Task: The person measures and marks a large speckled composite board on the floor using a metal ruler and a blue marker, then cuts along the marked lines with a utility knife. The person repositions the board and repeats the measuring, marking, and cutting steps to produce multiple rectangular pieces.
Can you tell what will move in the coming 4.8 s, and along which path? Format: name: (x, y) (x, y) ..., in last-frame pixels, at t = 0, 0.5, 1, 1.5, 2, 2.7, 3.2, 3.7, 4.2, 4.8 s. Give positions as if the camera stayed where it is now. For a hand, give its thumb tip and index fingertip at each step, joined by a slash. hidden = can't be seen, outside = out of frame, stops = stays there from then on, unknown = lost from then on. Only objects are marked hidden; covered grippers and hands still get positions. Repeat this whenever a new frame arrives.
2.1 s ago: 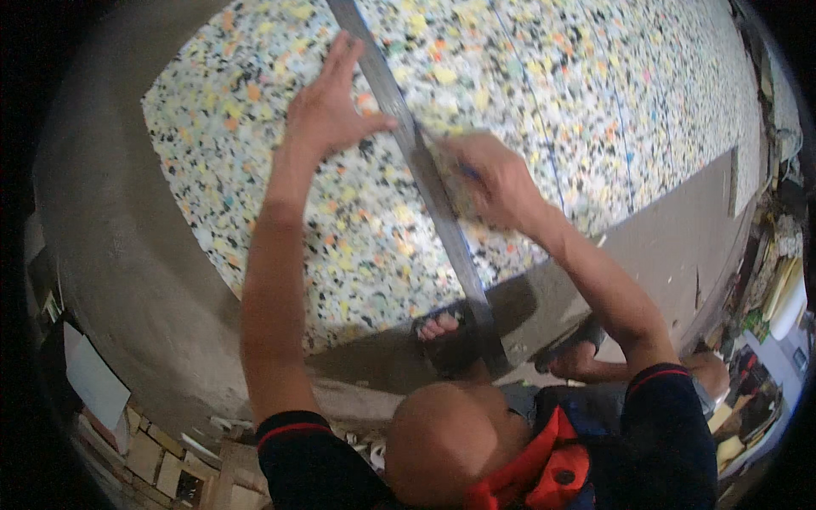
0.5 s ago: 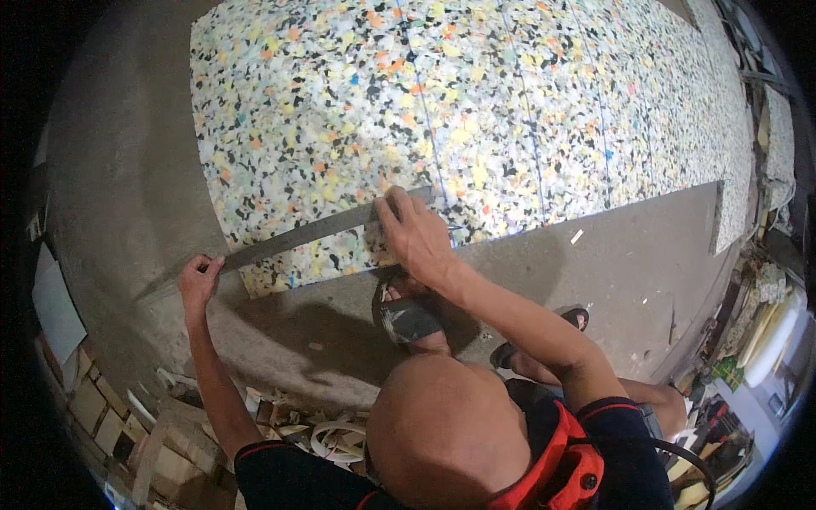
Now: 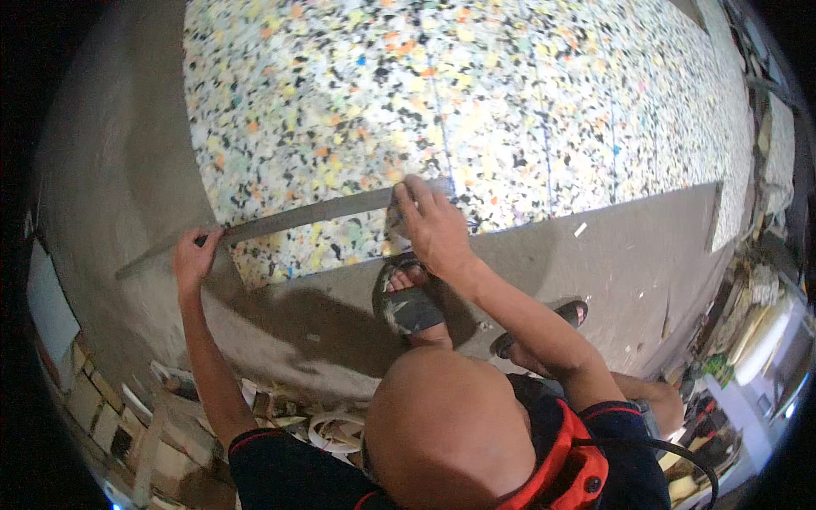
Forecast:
long metal ruler: (281, 221) (261, 225) (259, 228) (258, 231) (258, 231) (276, 264) (277, 265) (247, 233) (224, 37) (237, 30)
blue marker pen: hidden (429, 187) (381, 162) (384, 171) (383, 172) (387, 176) (386, 167) (398, 163) outside outside
left hand: (219, 231)/(206, 239) (241, 226)/(218, 240) (241, 227)/(217, 237) (240, 229)/(215, 239) (241, 230)/(216, 241) (254, 265)/(230, 273) (255, 264)/(230, 275) (218, 234)/(196, 248) (191, 61)/(167, 84) (195, 59)/(181, 79)
right hand: (413, 223)/(402, 185) (424, 186)/(411, 166) (365, 170)/(362, 167) (369, 184)/(364, 179) (367, 186)/(362, 181) (371, 187)/(366, 180) (367, 180)/(363, 175) (372, 144)/(354, 119) (336, 10)/outside (332, 10)/outside

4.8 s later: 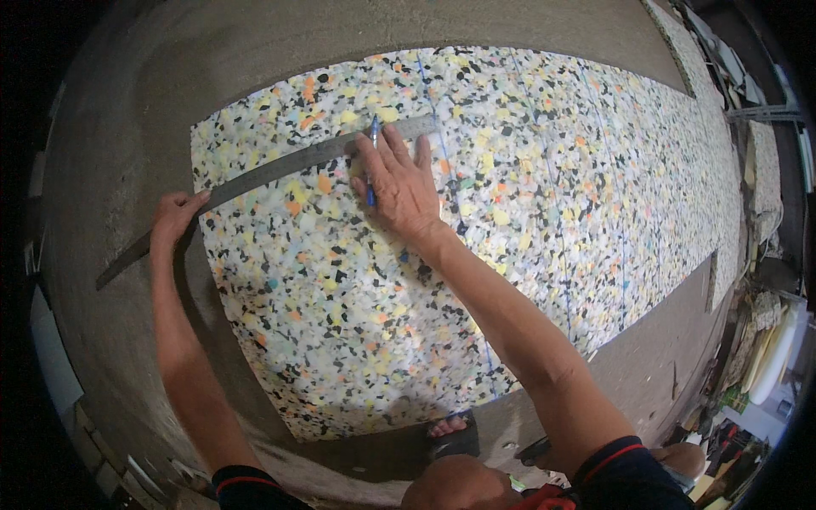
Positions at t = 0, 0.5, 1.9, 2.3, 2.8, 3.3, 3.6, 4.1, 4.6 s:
long metal ruler: (249, 180) (242, 182) (228, 194) (225, 201) (228, 213) (281, 206) (365, 161) (347, 214) (336, 236)
blue marker pen: (372, 163) (377, 163) (353, 105) (352, 104) (376, 119) (446, 235) (497, 335) (408, 433) (415, 446)
left hand: (204, 195)/(191, 214) (225, 195)/(205, 183) (266, 203)/(258, 185) (268, 202)/(258, 186) (269, 202)/(259, 190) (264, 268)/(246, 256) (268, 273)/(247, 263) (277, 253)/(253, 238) (326, 219)/(303, 149)
right hand: (354, 177)/(360, 135) (361, 178)/(365, 134) (331, 124)/(331, 124) (332, 122)/(331, 123) (348, 128)/(339, 109) (417, 237)/(427, 206) (468, 328)/(485, 307) (391, 425)/(408, 413) (405, 443)/(416, 432)

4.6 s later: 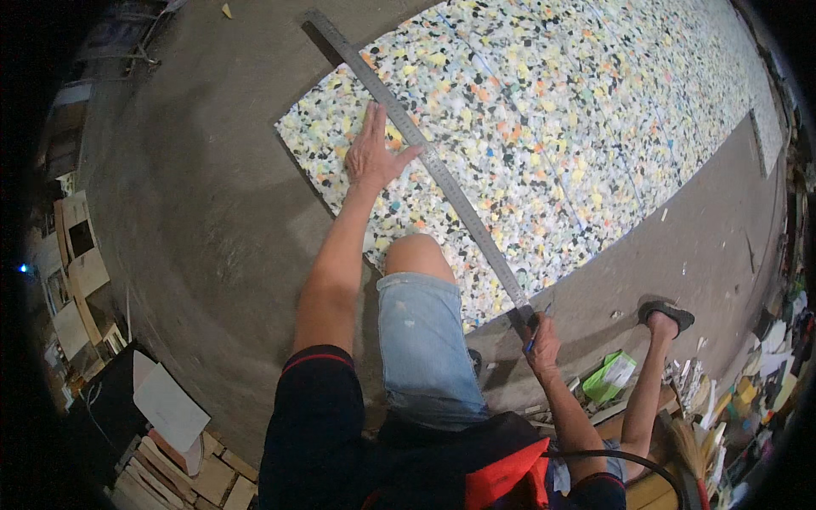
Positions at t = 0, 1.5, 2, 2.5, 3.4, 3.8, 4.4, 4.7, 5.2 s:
long metal ruler: (430, 159) (444, 176) (429, 155) (420, 136) (443, 173) (447, 182) (448, 184) stops
blue marker pen: (537, 329) (532, 317) (548, 283) (392, 61) (499, 228) (542, 316) (536, 302) (497, 211) (536, 296)
left hand: (418, 148)/(379, 104) (427, 159)/(385, 99) (434, 172)/(386, 110) (437, 175)/(390, 114) (430, 166)/(386, 104) stops
right hand: (528, 329)/(536, 315) (525, 319)/(532, 303) (530, 264)/(533, 242) (384, 64)/(385, 51) (494, 230)/(486, 211) (536, 316)/(533, 297) (538, 307)/(534, 299) (492, 221)/(504, 223) (528, 294)/(523, 275)

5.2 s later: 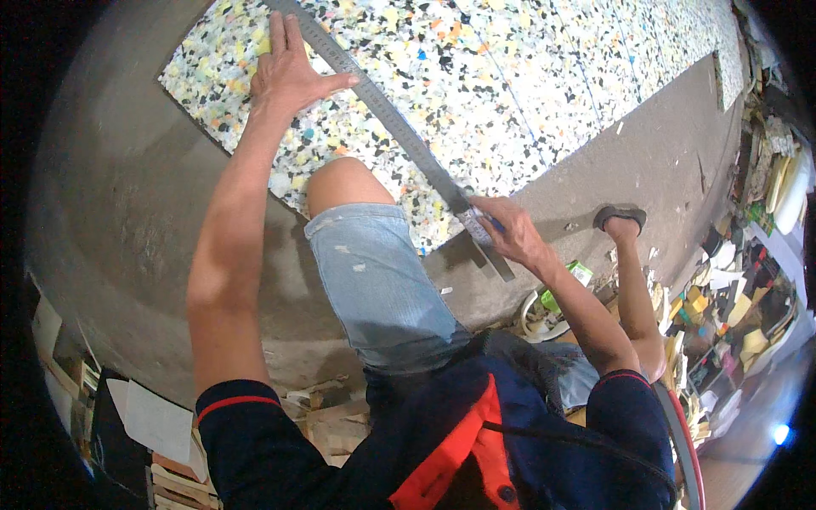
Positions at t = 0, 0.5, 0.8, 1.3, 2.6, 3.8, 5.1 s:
long metal ruler: (375, 99) (345, 64) (336, 51) (342, 61) (360, 91) (416, 53) (733, 135)
blue marker pen: (487, 217) (364, 33) outside (311, 5) (451, 175) (559, 187) (717, 160)
left hand: (348, 78)/(289, 16) (353, 87)/(291, 26) (355, 91)/(295, 31) (355, 91)/(292, 26) (346, 82)/(284, 19) (262, 215)/(258, 215) (308, 294)/(297, 286)
right hand: (477, 215)/(470, 195) (358, 51)/(375, 48) outside (305, 8)/outside (446, 179)/(437, 156) (548, 199)/(561, 195) (711, 169)/(710, 167)

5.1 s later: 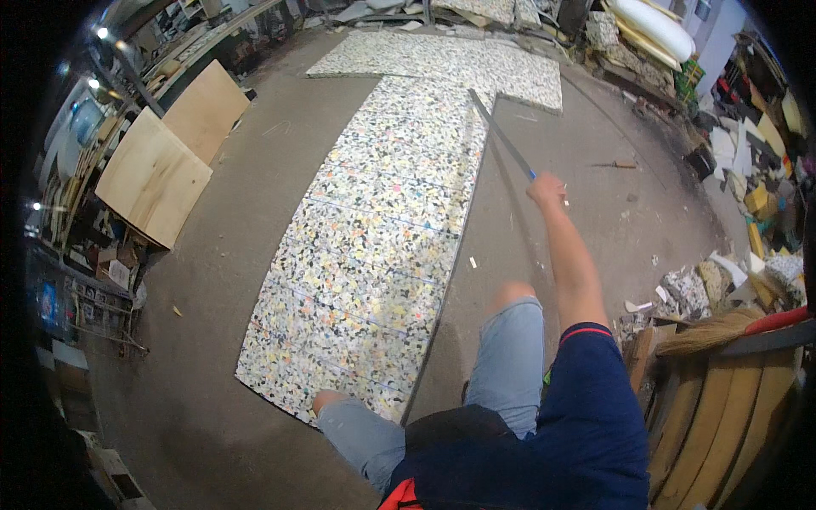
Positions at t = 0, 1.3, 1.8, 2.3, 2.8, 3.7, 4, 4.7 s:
long metal ruler: (513, 150) (510, 231) (491, 246) (491, 253) (477, 274) (433, 259) (501, 194) (549, 234)
blue marker pen: (534, 177) (602, 302) (618, 305) (638, 287) (629, 278) (594, 252) (586, 276) (572, 317)
small blue pen cap: hidden hidden hidden hidden hidden (313, 456) (293, 438) (234, 369)
left hand: (362, 489)/(355, 487) (359, 489)/(351, 487) (355, 483)/(347, 479) (360, 483)/(352, 477) (365, 483)/(356, 478) (314, 451)/(304, 448) (314, 476)/(316, 480) (235, 353)/(238, 366)
right hand: (537, 190)/(542, 187) (598, 306)/(606, 304) (617, 305)/(623, 300) (632, 292)/(633, 280) (631, 281)/(628, 266) (594, 254)/(597, 242) (585, 279)/(593, 274) (564, 319)/(572, 321)

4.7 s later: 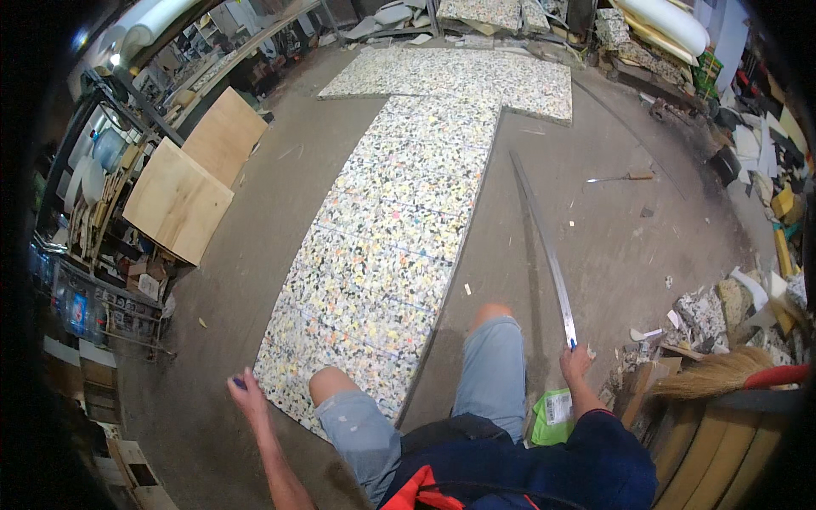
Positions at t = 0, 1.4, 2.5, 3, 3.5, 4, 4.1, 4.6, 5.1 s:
long metal ruler: (551, 259) (594, 237) (509, 99) (506, 94) (496, 73) (505, 86) (518, 95) stops
blue marker pen: (573, 346) (628, 337) (546, 145) (542, 119) (537, 89) (545, 106) (540, 102) (533, 105) (527, 116)
small blue pen cap: (240, 382) hidden hidden hidden hidden hidden (473, 151) (518, 121) (517, 125)
left hand: (241, 370)/(243, 380) (395, 245)/(377, 247) (399, 256)/(389, 262) (397, 262)/(387, 266) (394, 262)/(381, 265) (432, 190)/(429, 193) (476, 152)/(473, 152) (519, 122)/(517, 121) (518, 126)/(516, 126)
right hand: (564, 348)/(573, 349) (620, 337)/(629, 337) (538, 147)/(550, 151) (535, 123)/(546, 125) (534, 94)/(543, 93) (540, 98)/(540, 104) (540, 95)/(538, 102) (537, 99)/(535, 103) (528, 109)/(527, 113)

